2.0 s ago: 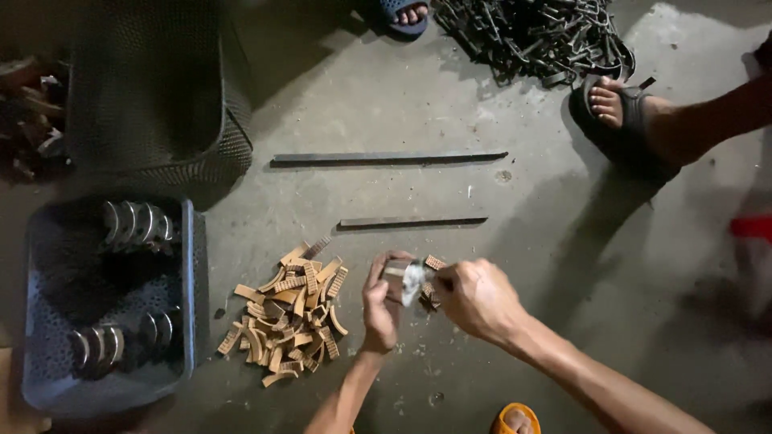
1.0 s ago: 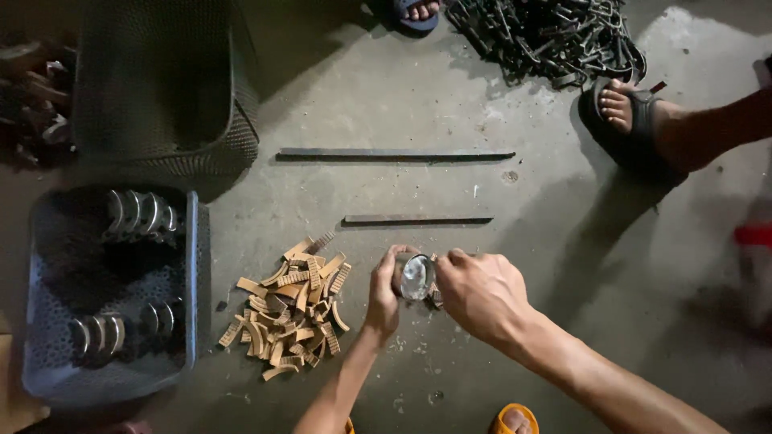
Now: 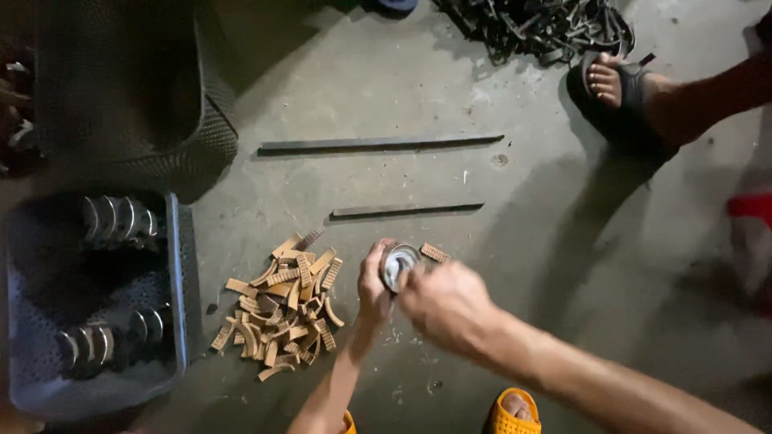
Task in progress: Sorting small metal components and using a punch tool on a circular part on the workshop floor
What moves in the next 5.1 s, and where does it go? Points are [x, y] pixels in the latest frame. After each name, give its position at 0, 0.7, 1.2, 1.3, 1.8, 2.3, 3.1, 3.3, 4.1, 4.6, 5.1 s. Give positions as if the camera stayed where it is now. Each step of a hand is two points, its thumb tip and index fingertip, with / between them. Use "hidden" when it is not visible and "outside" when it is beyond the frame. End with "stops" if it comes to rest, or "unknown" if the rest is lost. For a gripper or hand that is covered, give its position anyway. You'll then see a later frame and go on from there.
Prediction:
thin stirring stick: [403, 274] [416, 267] [410, 269] [403, 264] [407, 259] [408, 262] [412, 286] [412, 262] [409, 264] [411, 279] [420, 272]
left hand: [392, 269]/[385, 246] [375, 247]/[402, 249] [371, 249]/[397, 244] [391, 257]/[389, 242] [375, 252]/[397, 245] [376, 243]/[402, 250] [378, 247]/[406, 248] [377, 247]/[405, 248] [375, 244]/[403, 250] [376, 248]/[399, 243] [380, 250]/[407, 249]
right hand: [417, 290]/[425, 288] [427, 280]/[437, 282] [417, 284]/[425, 269] [412, 284]/[425, 276] [422, 283]/[428, 270] [431, 280]/[429, 267] [419, 296]/[433, 305] [427, 281]/[435, 280] [417, 274]/[430, 287] [420, 292]/[435, 300] [433, 292]/[440, 289]

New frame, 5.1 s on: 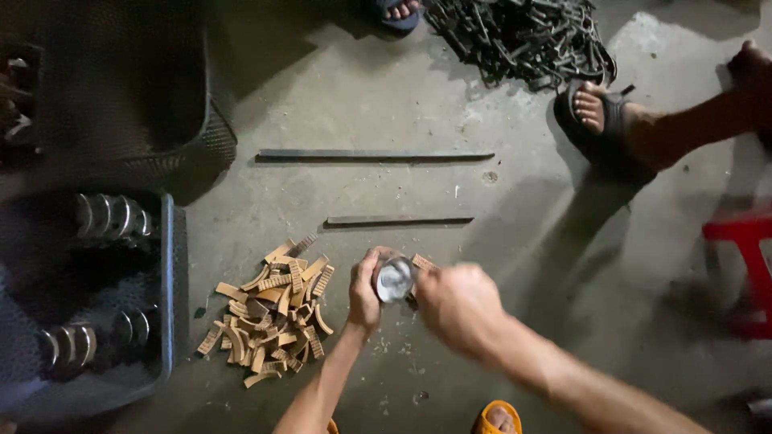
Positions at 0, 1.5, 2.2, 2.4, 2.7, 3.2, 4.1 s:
thin stirring stick: [411, 278] [392, 297] [412, 271] [398, 304] [413, 275] [401, 302] [405, 287]
left hand: [372, 256]/[399, 256] [373, 275]/[386, 265] [371, 262]/[396, 254] [388, 268]/[397, 254] [383, 264]/[409, 264] [374, 272]/[403, 269] [384, 265]/[405, 266]
right hand: [423, 299]/[430, 296] [407, 316]/[412, 310] [416, 276]/[424, 288] [409, 314]/[421, 306] [425, 295]/[432, 297] [414, 306]/[420, 313] [413, 297]/[424, 302]

